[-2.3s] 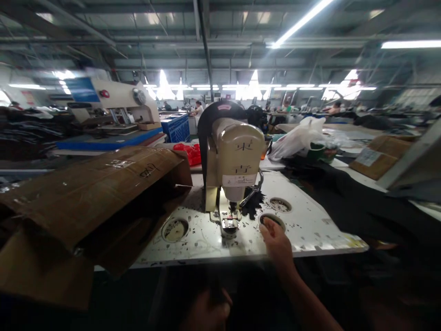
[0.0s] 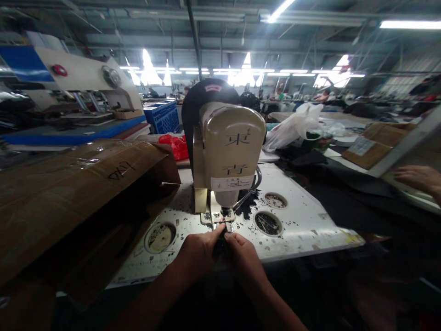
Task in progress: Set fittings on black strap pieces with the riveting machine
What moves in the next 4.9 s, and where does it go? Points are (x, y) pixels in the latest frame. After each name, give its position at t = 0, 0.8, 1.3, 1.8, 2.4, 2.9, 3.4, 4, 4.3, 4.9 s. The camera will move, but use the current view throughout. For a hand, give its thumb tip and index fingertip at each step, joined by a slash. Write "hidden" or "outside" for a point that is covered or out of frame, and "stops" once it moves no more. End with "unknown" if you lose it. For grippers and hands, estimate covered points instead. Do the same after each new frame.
bunch of black strap pieces: (217, 250) hidden hidden hidden hidden hidden (213, 305) (202, 270) (201, 259) (204, 256)
short black strap piece: (227, 236) (224, 233) (224, 232) (255, 231) hidden hidden hidden hidden hidden hidden
short black strap piece: hidden hidden hidden hidden hidden (225, 292) (226, 272) (226, 268) (232, 261) (225, 263)
left hand: (219, 248)/(224, 226) (218, 255)/(224, 241) unknown
right hand: (225, 233)/(225, 245) (224, 237)/(224, 249) (224, 237)/(227, 249) (253, 217)/(252, 225) (221, 300)/(221, 309) (228, 277)/(229, 291) (227, 268)/(222, 275) (222, 271)/(226, 278) (231, 261)/(224, 263) (226, 264)/(220, 272)

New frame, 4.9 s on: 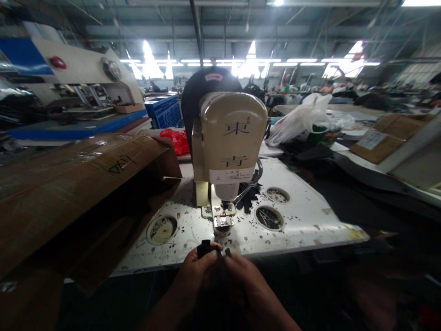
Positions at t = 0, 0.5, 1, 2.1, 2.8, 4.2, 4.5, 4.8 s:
bunch of black strap pieces: (204, 248) (199, 249) (195, 245) (217, 242) (218, 243) (189, 264) (195, 260) (199, 263)
short black strap piece: (225, 256) (230, 255) (229, 249) (226, 232) (226, 229) hidden hidden hidden
left hand: (220, 250)/(219, 248) (217, 247)/(217, 247) (211, 241)/(212, 242) (218, 241)/(224, 221) (219, 241)/(224, 216) (208, 258)/(203, 272) (213, 255)/(212, 266) (216, 261)/(215, 275)
right hand: (226, 256)/(220, 264) (225, 256)/(222, 259) (230, 248)/(226, 263) (225, 227)/(221, 238) (225, 230)/(222, 242) (249, 219)/(252, 209) (213, 291)/(207, 278) (218, 275)/(217, 287)

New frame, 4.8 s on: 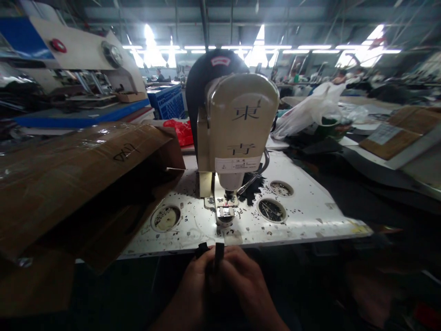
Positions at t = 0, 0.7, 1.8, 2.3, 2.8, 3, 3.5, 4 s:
bunch of black strap pieces: (202, 250) (203, 237) (220, 231) (214, 252) (205, 276) (205, 288) (197, 273) (191, 261)
short black strap piece: (219, 255) (221, 247) (228, 223) (228, 218) hidden hidden hidden hidden
left hand: (218, 249)/(218, 262) (224, 233)/(217, 242) (221, 229)/(228, 208) (222, 306)/(220, 304) (218, 279)/(220, 285) (210, 268)/(222, 277) (217, 261)/(220, 293) (206, 253)/(206, 265)
right hand: (220, 261)/(220, 272) (222, 251)/(224, 266) (228, 219)/(229, 232) (229, 219)/(231, 231) (258, 197)/(257, 194) (244, 225)/(241, 225) (219, 268)/(215, 273) (242, 246)/(240, 249)

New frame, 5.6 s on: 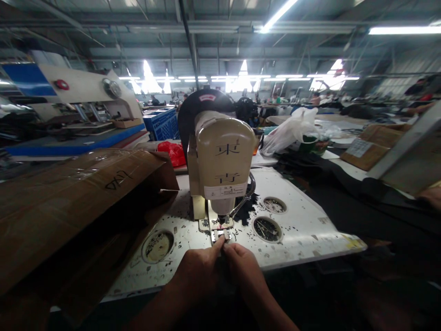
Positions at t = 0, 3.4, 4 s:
short black strap piece: hidden (222, 265) (223, 246)
right hand: (223, 243)/(225, 256) (222, 263)/(222, 269) (224, 250)/(225, 263)

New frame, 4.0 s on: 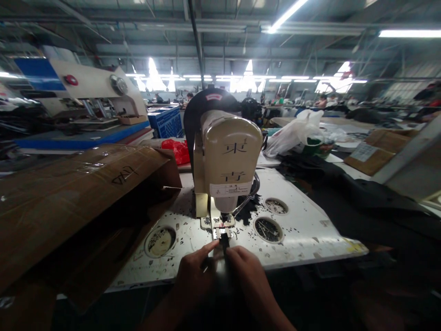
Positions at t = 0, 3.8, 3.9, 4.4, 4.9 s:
bunch of black strap pieces: (205, 264) hidden hidden (205, 306) hidden
left hand: (216, 256)/(219, 241) (224, 296)/(228, 307) (224, 296)/(229, 305) (224, 301)/(221, 304) unknown
right hand: (226, 248)/(226, 261) (235, 284)/(226, 281) (231, 294)/(221, 285) (245, 281)/(237, 290) (230, 309)/(227, 312)

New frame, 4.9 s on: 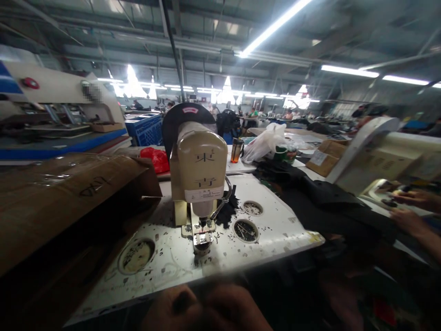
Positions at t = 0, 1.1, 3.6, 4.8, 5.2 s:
right hand: (208, 312)/(206, 316) (203, 248)/(202, 259) (224, 282)/(221, 276) unknown

